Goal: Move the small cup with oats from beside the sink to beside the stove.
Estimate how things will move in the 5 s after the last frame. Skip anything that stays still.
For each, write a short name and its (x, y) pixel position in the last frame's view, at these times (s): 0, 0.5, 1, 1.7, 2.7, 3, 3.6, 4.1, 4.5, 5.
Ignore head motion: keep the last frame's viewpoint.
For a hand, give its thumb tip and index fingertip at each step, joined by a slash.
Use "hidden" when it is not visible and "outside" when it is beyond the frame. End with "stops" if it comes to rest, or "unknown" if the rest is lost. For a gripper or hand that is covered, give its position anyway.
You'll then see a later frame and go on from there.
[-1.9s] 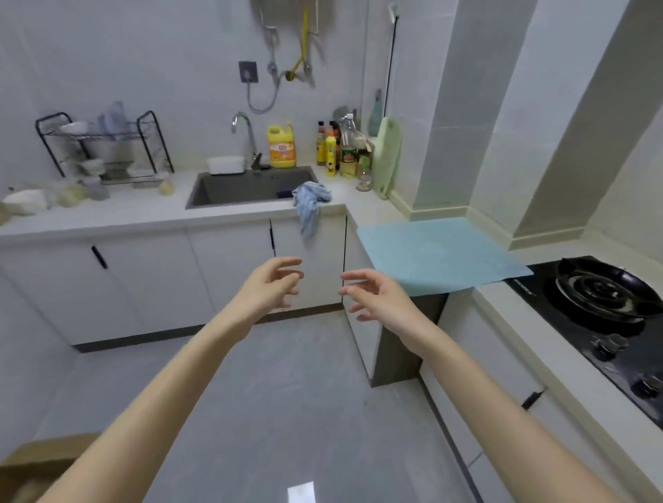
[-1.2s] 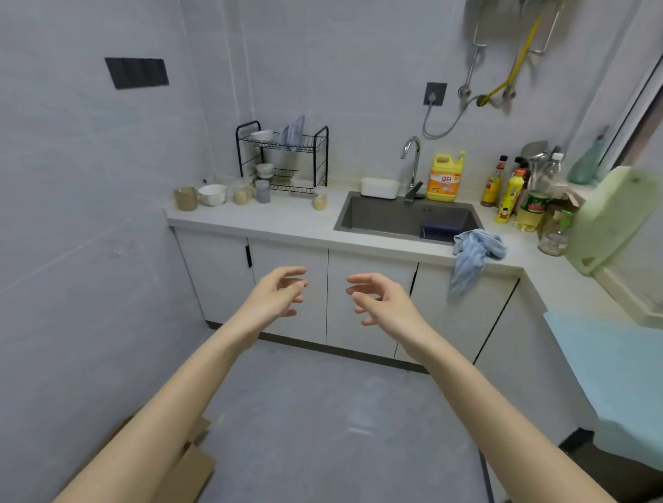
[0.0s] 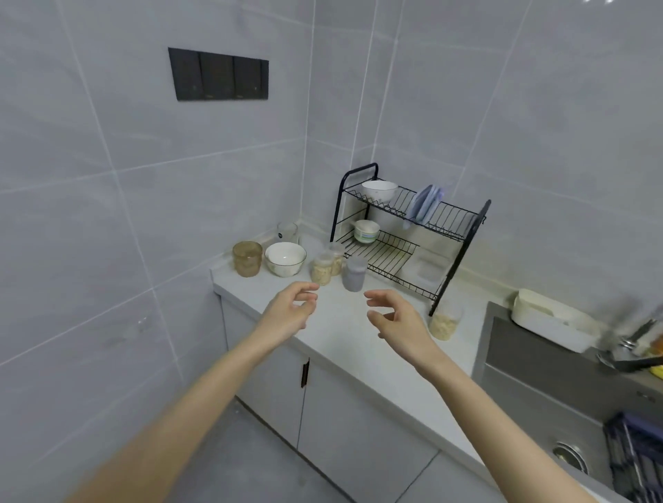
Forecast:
small clear lidded cup of oats: (322, 269) (322, 269) (323, 265) (322, 261) (359, 294) (456, 363) hidden hidden hidden hidden
small clear lidded cup of oats: (335, 258) (335, 258) (335, 256) (335, 255) (401, 303) (518, 403) hidden hidden hidden hidden
left hand: (311, 297)/(320, 282) (316, 246)/(319, 238) (327, 261)/(317, 241) (331, 255)/(324, 247) (363, 302)/(359, 264) (463, 383)/(465, 330) unknown
right hand: (372, 310)/(364, 293) (351, 257)/(347, 245) (343, 252)/(337, 239) (332, 252)/(333, 234) (389, 305)/(404, 271) (501, 405)/(533, 366) unknown

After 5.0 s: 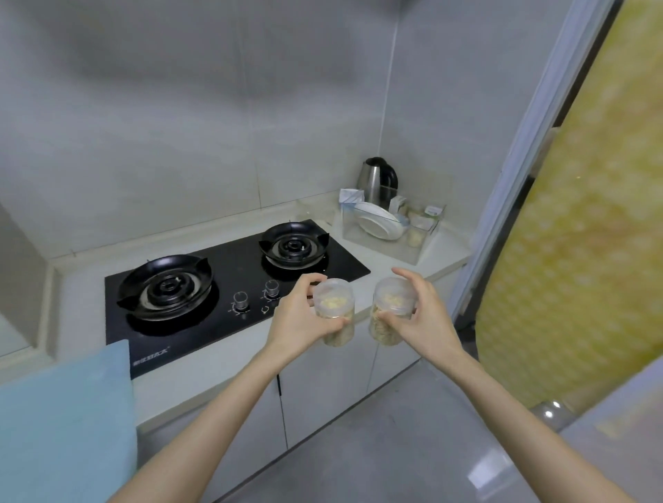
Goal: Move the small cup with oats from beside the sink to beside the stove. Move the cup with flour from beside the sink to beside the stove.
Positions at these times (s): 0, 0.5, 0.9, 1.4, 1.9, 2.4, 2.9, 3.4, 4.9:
small clear lidded cup of oats: (335, 310) (374, 257) (367, 244) (360, 237) (361, 236) (361, 239) (361, 239) hidden hidden
small clear lidded cup of oats: (392, 310) (413, 253) (404, 241) (378, 235) (377, 232) (381, 223) (401, 224) hidden hidden
left hand: (349, 321)/(330, 279) (386, 261)/(371, 238) (381, 245)/(365, 228) (369, 240)/(359, 225) (368, 238)/(360, 224) (350, 235)/(345, 226) (325, 270)/(313, 257) outside unknown
right hand: (379, 311)/(391, 268) (404, 258)/(408, 232) (398, 250)/(398, 230) (377, 247)/(378, 233) (375, 244)/(376, 232) (376, 229)/(373, 222) (354, 254)/(343, 245) (272, 437)/(241, 434) unknown

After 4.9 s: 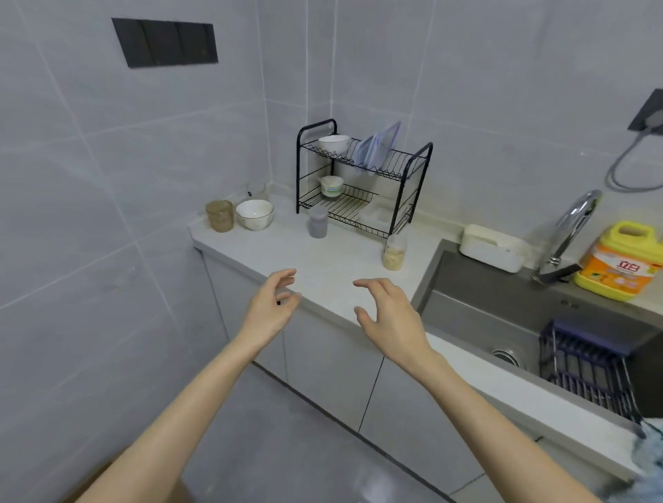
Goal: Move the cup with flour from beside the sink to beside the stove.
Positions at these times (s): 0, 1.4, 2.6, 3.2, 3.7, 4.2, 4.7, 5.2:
grayish lidded cup of flour: (318, 221) (316, 202) (366, 204) (367, 208) (378, 240) (536, 436) hidden hidden
small clear lidded cup of oats: (394, 252) (394, 252) (395, 244) (402, 232) (420, 273) outside hidden hidden
left hand: (297, 292)/(295, 267) (326, 217)/(318, 204) (372, 228)/(365, 206) (373, 233)/(372, 208) (385, 271)/(395, 241) (533, 489)/(580, 436) unknown
right hand: (360, 304)/(356, 279) (350, 212)/(348, 203) (386, 240)/(403, 231) (387, 233)/(410, 217) (402, 271)/(436, 255) outside unknown

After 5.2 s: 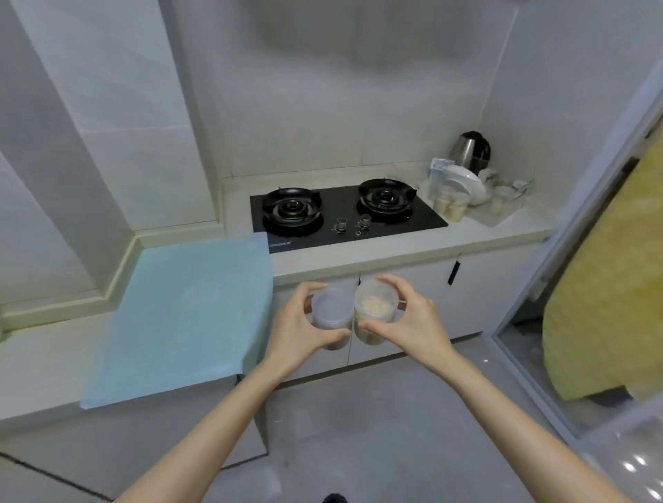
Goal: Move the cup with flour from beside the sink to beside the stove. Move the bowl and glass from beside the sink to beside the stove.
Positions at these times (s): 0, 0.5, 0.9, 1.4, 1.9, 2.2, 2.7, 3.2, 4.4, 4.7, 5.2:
grayish lidded cup of flour: (333, 315) (407, 224) (446, 200) (447, 184) (425, 188) (422, 188) (423, 187) (440, 179) hidden hidden hidden
small clear lidded cup of oats: (375, 310) (438, 227) (471, 203) (473, 188) (440, 187) (432, 191) (434, 190) (454, 174) hidden hidden hidden
left hand: (351, 332)/(329, 288) (418, 242)/(408, 211) (453, 216)/(444, 191) (452, 200)/(439, 182) (431, 202)/(418, 187) (428, 203)/(417, 188) (427, 198)/(414, 188) (416, 195)/(409, 188) outside unknown
right hand: (360, 326)/(373, 278) (424, 235)/(442, 207) (459, 211)/(473, 188) (465, 195)/(470, 178) (437, 196)/(435, 182) (429, 200)/(427, 186) (432, 195)/(427, 185) (435, 187)/(428, 177) outside unknown

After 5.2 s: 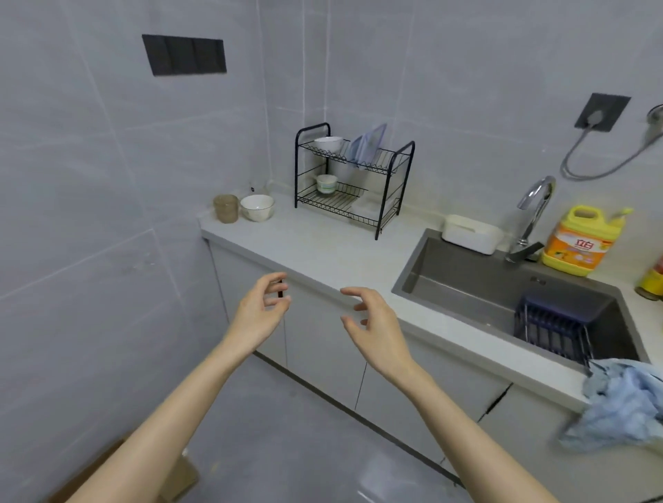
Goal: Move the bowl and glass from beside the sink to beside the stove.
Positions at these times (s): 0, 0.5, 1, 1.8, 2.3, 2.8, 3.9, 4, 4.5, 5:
amber textured glass: (226, 207) (226, 207) (226, 207) (232, 206) (232, 209) (238, 208) (338, 270) (354, 290) (462, 474) outside
stacked white bowls with dark rims: (257, 206) (257, 206) (257, 206) (259, 203) (260, 206) (269, 204) (374, 305) (392, 336) outside hidden
left hand: (288, 295)/(285, 272) (232, 246)/(229, 231) (212, 207)/(210, 195) (237, 210)/(236, 192) (236, 211)/(238, 195) (240, 210)/(244, 195) (324, 283)/(360, 265) (337, 304)/(377, 287) (427, 484)/(510, 500) outside
right hand: (345, 315)/(341, 288) (284, 245)/(280, 228) (254, 209)/(258, 197) (266, 205)/(276, 203) (270, 210)/(271, 208) (280, 209)/(283, 205) (372, 326)/(388, 327) (389, 362)/(407, 363) outside unknown

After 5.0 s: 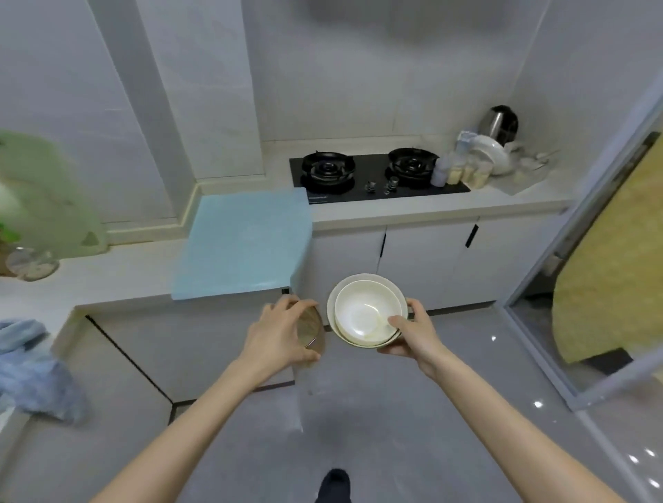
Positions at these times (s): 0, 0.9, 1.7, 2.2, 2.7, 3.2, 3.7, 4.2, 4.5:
amber textured glass: (309, 331) (432, 187) (458, 136) (432, 112) (428, 109) (431, 112) (426, 116) (413, 126) (414, 129)
stacked white bowls with dark rims: (367, 310) (475, 185) (490, 143) (465, 108) (447, 116) (443, 140) stops
left hand: (320, 356)/(319, 300) (437, 206)/(437, 179) (461, 150)/(457, 130) (435, 124)/(429, 106) (431, 120)/(421, 104) (434, 123)/(423, 110) (430, 126)/(419, 114) (417, 136)/(407, 125) (417, 139)/(408, 127)
right hand: (390, 320)/(392, 305) (484, 201)/(490, 196) (497, 156)/(498, 154) (472, 118)/(473, 114) (448, 117)/(441, 116) (442, 141)/(434, 143) (443, 144)/(435, 145) (435, 144)/(427, 144) (435, 144)/(428, 144)

